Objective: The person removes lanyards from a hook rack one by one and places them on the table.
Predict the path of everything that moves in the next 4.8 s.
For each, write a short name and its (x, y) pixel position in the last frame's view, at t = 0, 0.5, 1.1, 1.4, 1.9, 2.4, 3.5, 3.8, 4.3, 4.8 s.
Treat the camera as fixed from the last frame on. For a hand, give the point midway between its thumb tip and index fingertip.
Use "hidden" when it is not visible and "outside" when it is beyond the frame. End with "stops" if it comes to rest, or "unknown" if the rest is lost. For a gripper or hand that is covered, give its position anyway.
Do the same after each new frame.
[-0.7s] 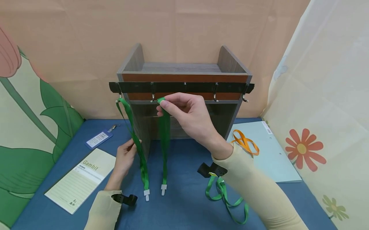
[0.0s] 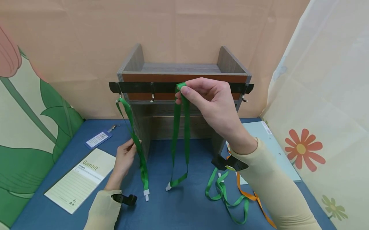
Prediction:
green lanyard with white clip: (186, 137) (197, 122) (198, 128) (197, 136) (197, 152) (194, 165) (195, 184) (197, 185) (195, 188) (193, 189)
right hand: (178, 91) (193, 79) (197, 87) (199, 98) (198, 119) (195, 136) (189, 162) (189, 163) (189, 171) (189, 181)

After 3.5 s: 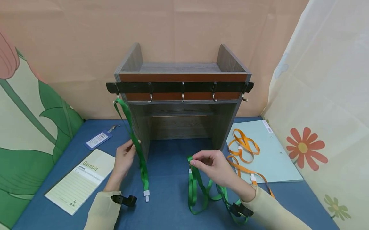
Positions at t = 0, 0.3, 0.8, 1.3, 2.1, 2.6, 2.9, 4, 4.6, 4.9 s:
right hand: (189, 162) (189, 163) (189, 172) (190, 182) (189, 183) (186, 172) (185, 165) (163, 126) (150, 120) (140, 118)

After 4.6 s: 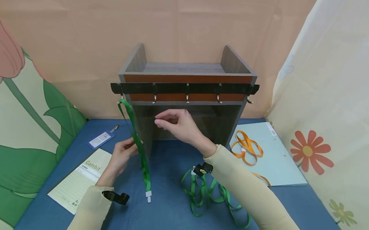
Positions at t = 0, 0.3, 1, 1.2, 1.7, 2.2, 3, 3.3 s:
green lanyard with white clip: (139, 146) (139, 146) (139, 145) (139, 146) (139, 145) (141, 146) (141, 145) (150, 140)
right hand: (154, 121) (143, 118) (131, 113) (131, 112) (130, 112) (135, 111) (138, 102) (142, 93)

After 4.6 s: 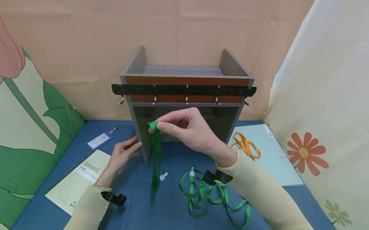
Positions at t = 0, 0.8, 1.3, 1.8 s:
green lanyard with white clip: (156, 160) (158, 186) (164, 188) (160, 194)
right hand: (154, 126) (154, 154) (152, 165) (156, 186)

